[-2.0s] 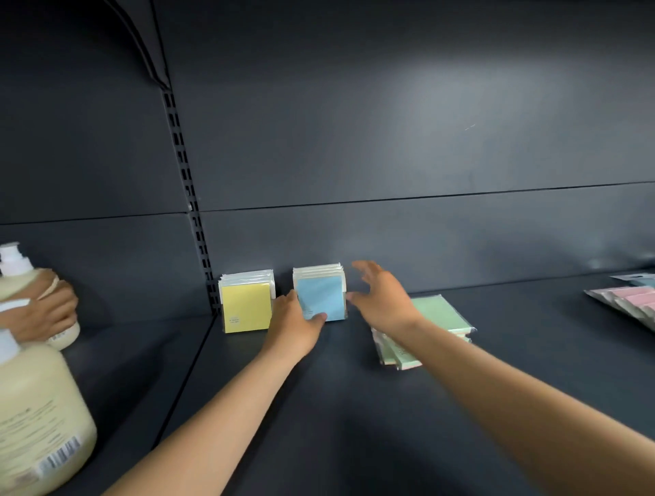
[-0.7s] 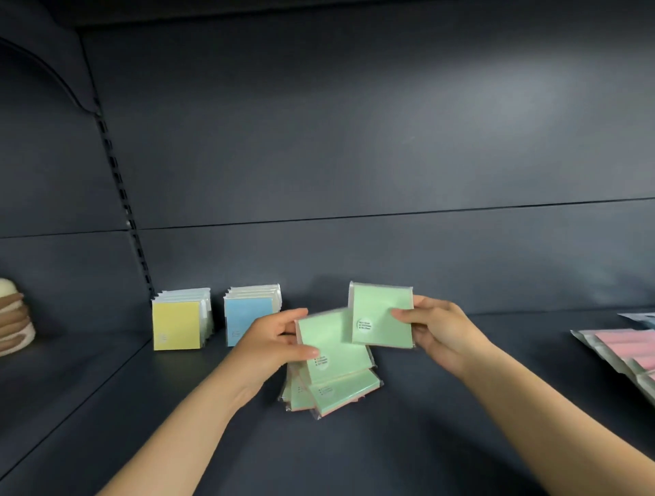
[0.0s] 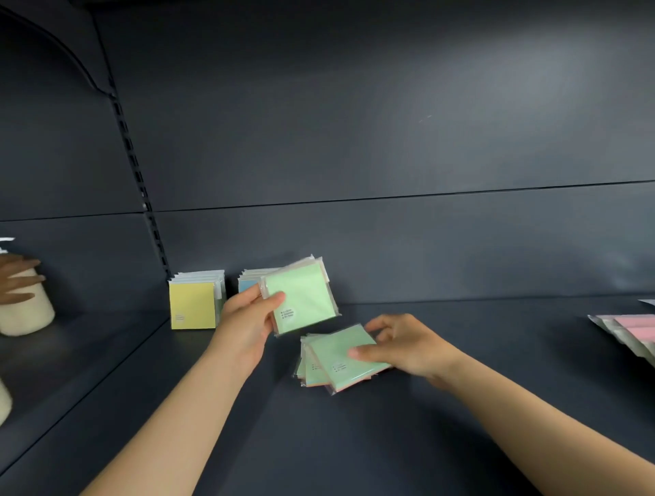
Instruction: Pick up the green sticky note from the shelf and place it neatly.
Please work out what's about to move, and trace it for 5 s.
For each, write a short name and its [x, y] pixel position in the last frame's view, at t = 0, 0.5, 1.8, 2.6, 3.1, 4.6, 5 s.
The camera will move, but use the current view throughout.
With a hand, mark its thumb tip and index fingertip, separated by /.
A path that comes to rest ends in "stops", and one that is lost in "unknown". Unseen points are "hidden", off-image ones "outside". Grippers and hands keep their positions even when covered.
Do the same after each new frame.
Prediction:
green sticky note pack: [300, 297] [317, 313] hidden hidden hidden hidden hidden
green sticky note pack: [346, 357] [368, 307] [336, 289] [331, 285] stops
green sticky note pack: [314, 366] [314, 366] [314, 366] [314, 366] [314, 366] [408, 317] [376, 327]
green sticky note pack: hidden hidden hidden hidden hidden [337, 351] [329, 337]
left hand: [285, 296]/[288, 280] [308, 311]/[317, 296] [321, 295]/[332, 281] [318, 290]/[326, 281] [321, 326]/[320, 315] [333, 364]/[328, 313] [323, 323]/[328, 303]
right hand: [348, 351]/[359, 338] [376, 311]/[378, 305] [349, 293]/[348, 278] [345, 294]/[349, 287] [357, 312]/[370, 305] [422, 316]/[409, 307] [393, 326]/[389, 316]

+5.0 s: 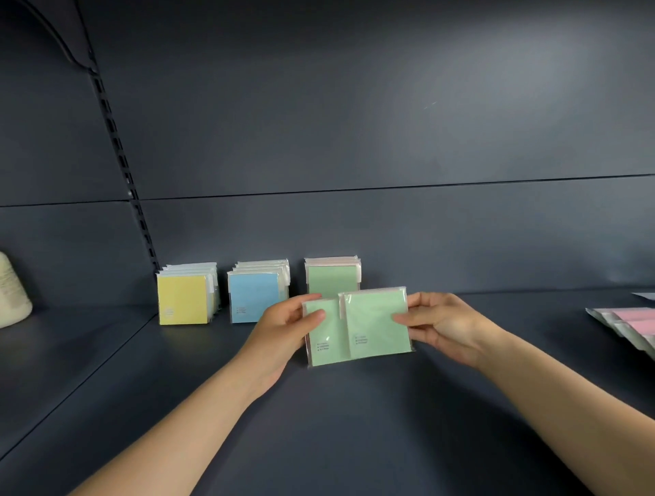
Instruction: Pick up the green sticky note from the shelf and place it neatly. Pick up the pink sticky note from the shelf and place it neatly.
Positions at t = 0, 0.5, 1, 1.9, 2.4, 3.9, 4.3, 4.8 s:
green sticky note pack: [377, 322] [341, 318] [331, 295] [340, 295] stops
pink sticky note pack: hidden hidden hidden hidden outside outside [629, 379] [467, 332]
left hand: [321, 318]/[326, 297] [324, 320]/[331, 292] [315, 301]/[319, 276] [386, 368]/[361, 320] outside outside/[638, 366] [652, 385]/[625, 350] [461, 326]/[477, 301]
right hand: [393, 321]/[389, 311] [359, 316]/[359, 291] [349, 295]/[345, 292] [530, 353]/[524, 291] outside outside outside [522, 325]/[496, 306]

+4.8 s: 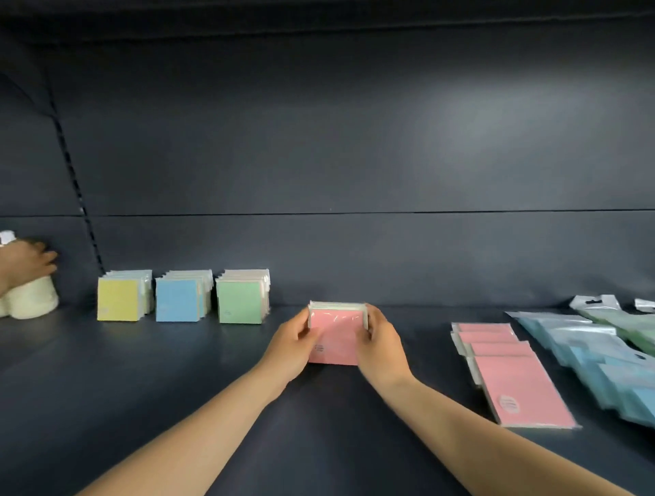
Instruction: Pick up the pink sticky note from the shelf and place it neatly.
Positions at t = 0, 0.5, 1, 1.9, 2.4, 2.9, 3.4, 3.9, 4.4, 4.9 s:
pink sticky note pack: [337, 334] [313, 296] [315, 296] [306, 290] stops
pink sticky note pack: [523, 391] [523, 391] [523, 391] [523, 391] [523, 391] [512, 390] [426, 362] [415, 358] hidden hidden
pink sticky note pack: [501, 350] [501, 350] [501, 350] [501, 350] [501, 350] [501, 350] [504, 370] [448, 365] [432, 358] [420, 350]
pink sticky note pack: [489, 337] [489, 337] [489, 337] [489, 337] [489, 337] [489, 337] [489, 337] [489, 337] [494, 355] [503, 353]
left hand: [320, 327]/[334, 307] [296, 295]/[299, 283] [296, 292]/[300, 286] [351, 301]/[342, 279] [483, 346]/[452, 308] [508, 401]/[479, 358] [409, 346]/[414, 337] [442, 360]/[438, 339] [427, 356]/[431, 333] [412, 345]/[419, 328]
right hand: [365, 328]/[350, 312] [332, 292]/[323, 280] [329, 293]/[326, 292] [424, 299]/[432, 264] [557, 340]/[544, 293] [570, 362]/[542, 324] [532, 376]/[516, 348] [472, 360]/[476, 342] [515, 366]/[506, 329] [523, 363]/[526, 337]

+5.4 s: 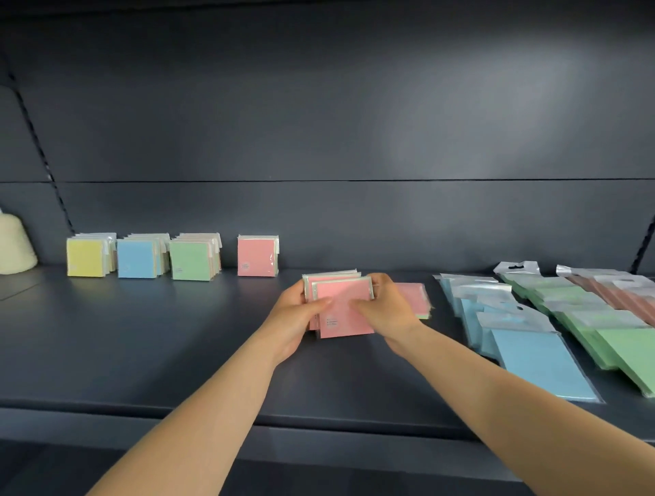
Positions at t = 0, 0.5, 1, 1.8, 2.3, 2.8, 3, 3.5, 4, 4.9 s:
pink sticky note pack: [345, 307] [263, 273] [253, 262] stops
pink sticky note pack: [411, 300] [411, 300] [411, 300] [411, 300] [411, 300] [411, 300] [411, 300] [404, 298] [387, 296] [351, 275]
pink sticky note pack: hidden hidden hidden hidden hidden hidden hidden hidden [426, 293] [402, 275]
left hand: [330, 302]/[335, 281] [250, 265]/[257, 251] [240, 256]/[242, 237] [246, 257]/[252, 245] [228, 272]/[226, 263] [273, 318]/[273, 288] [338, 309]/[330, 281] [417, 306]/[396, 289] [391, 309]/[375, 276] [343, 270]/[350, 263]
right hand: [353, 302]/[358, 286] [276, 268]/[279, 244] [261, 263]/[265, 237] [262, 262]/[263, 245] [288, 283]/[304, 255] [393, 335]/[402, 290] [440, 326]/[441, 283] [471, 295]/[459, 268] [432, 289]/[424, 261] [415, 274]/[415, 259]

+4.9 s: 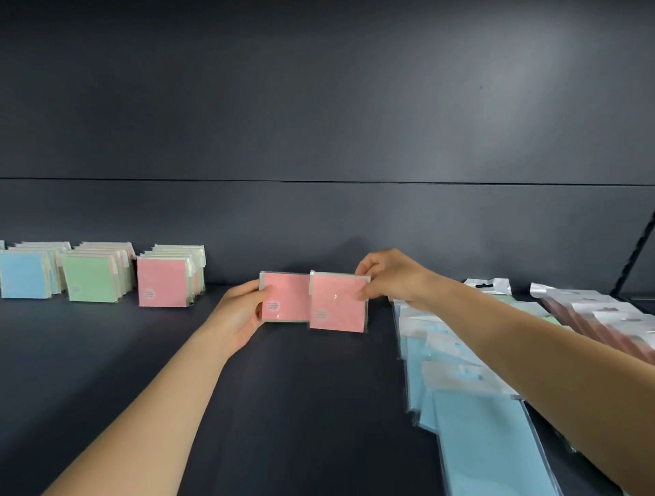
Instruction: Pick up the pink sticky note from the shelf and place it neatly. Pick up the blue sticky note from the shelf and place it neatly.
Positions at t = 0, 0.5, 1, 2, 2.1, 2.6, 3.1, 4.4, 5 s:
pink sticky note pack: [339, 302] [312, 304] [244, 286] [158, 288] stops
blue sticky note pack with hang tab: [488, 440] [488, 440] [488, 440] hidden hidden hidden hidden [406, 394] [351, 350]
blue sticky note pack with hang tab: hidden hidden hidden hidden hidden hidden hidden [505, 418] [463, 388]
left hand: [273, 292]/[284, 282] [295, 304]/[306, 284] [218, 283]/[237, 268] [143, 288]/[160, 267] [143, 286]/[158, 266] [124, 301]/[116, 308] [20, 468]/[58, 395] [401, 401]/[392, 406] [339, 362]/[343, 341]
right hand: [357, 300]/[357, 281] [326, 299]/[331, 284] [267, 287]/[258, 256] [168, 293]/[172, 263] [167, 294]/[172, 263] [168, 284]/[199, 248] outside/[253, 409] [528, 423]/[515, 366] [461, 397]/[502, 339]

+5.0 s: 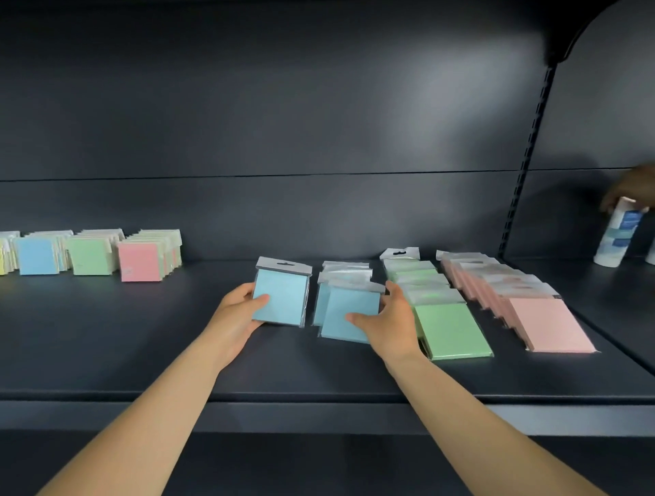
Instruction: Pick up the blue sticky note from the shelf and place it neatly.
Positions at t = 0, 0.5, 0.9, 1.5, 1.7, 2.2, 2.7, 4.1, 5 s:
blue sticky note pack with hang tab: [350, 310] [321, 295] [285, 286] [219, 246] [217, 244] stops
blue sticky note pack with hang tab: hidden hidden [351, 304] [351, 304] [351, 304] [351, 304] [351, 304] [336, 302] [283, 277]
left hand: [266, 297]/[273, 285] [274, 291]/[281, 283] [278, 294]/[275, 278] [214, 257]/[219, 242] [209, 254]/[215, 242] [208, 252]/[212, 244] [210, 255]/[204, 248] [347, 308]/[321, 298] [273, 274]/[271, 267]
right hand: [345, 314]/[384, 280] [326, 299]/[332, 288] [294, 286]/[305, 280] [228, 250]/[235, 238] [229, 248]/[235, 239] [223, 246]/[232, 239] [227, 246]/[246, 235] [399, 278]/[400, 256] [354, 290]/[377, 259]

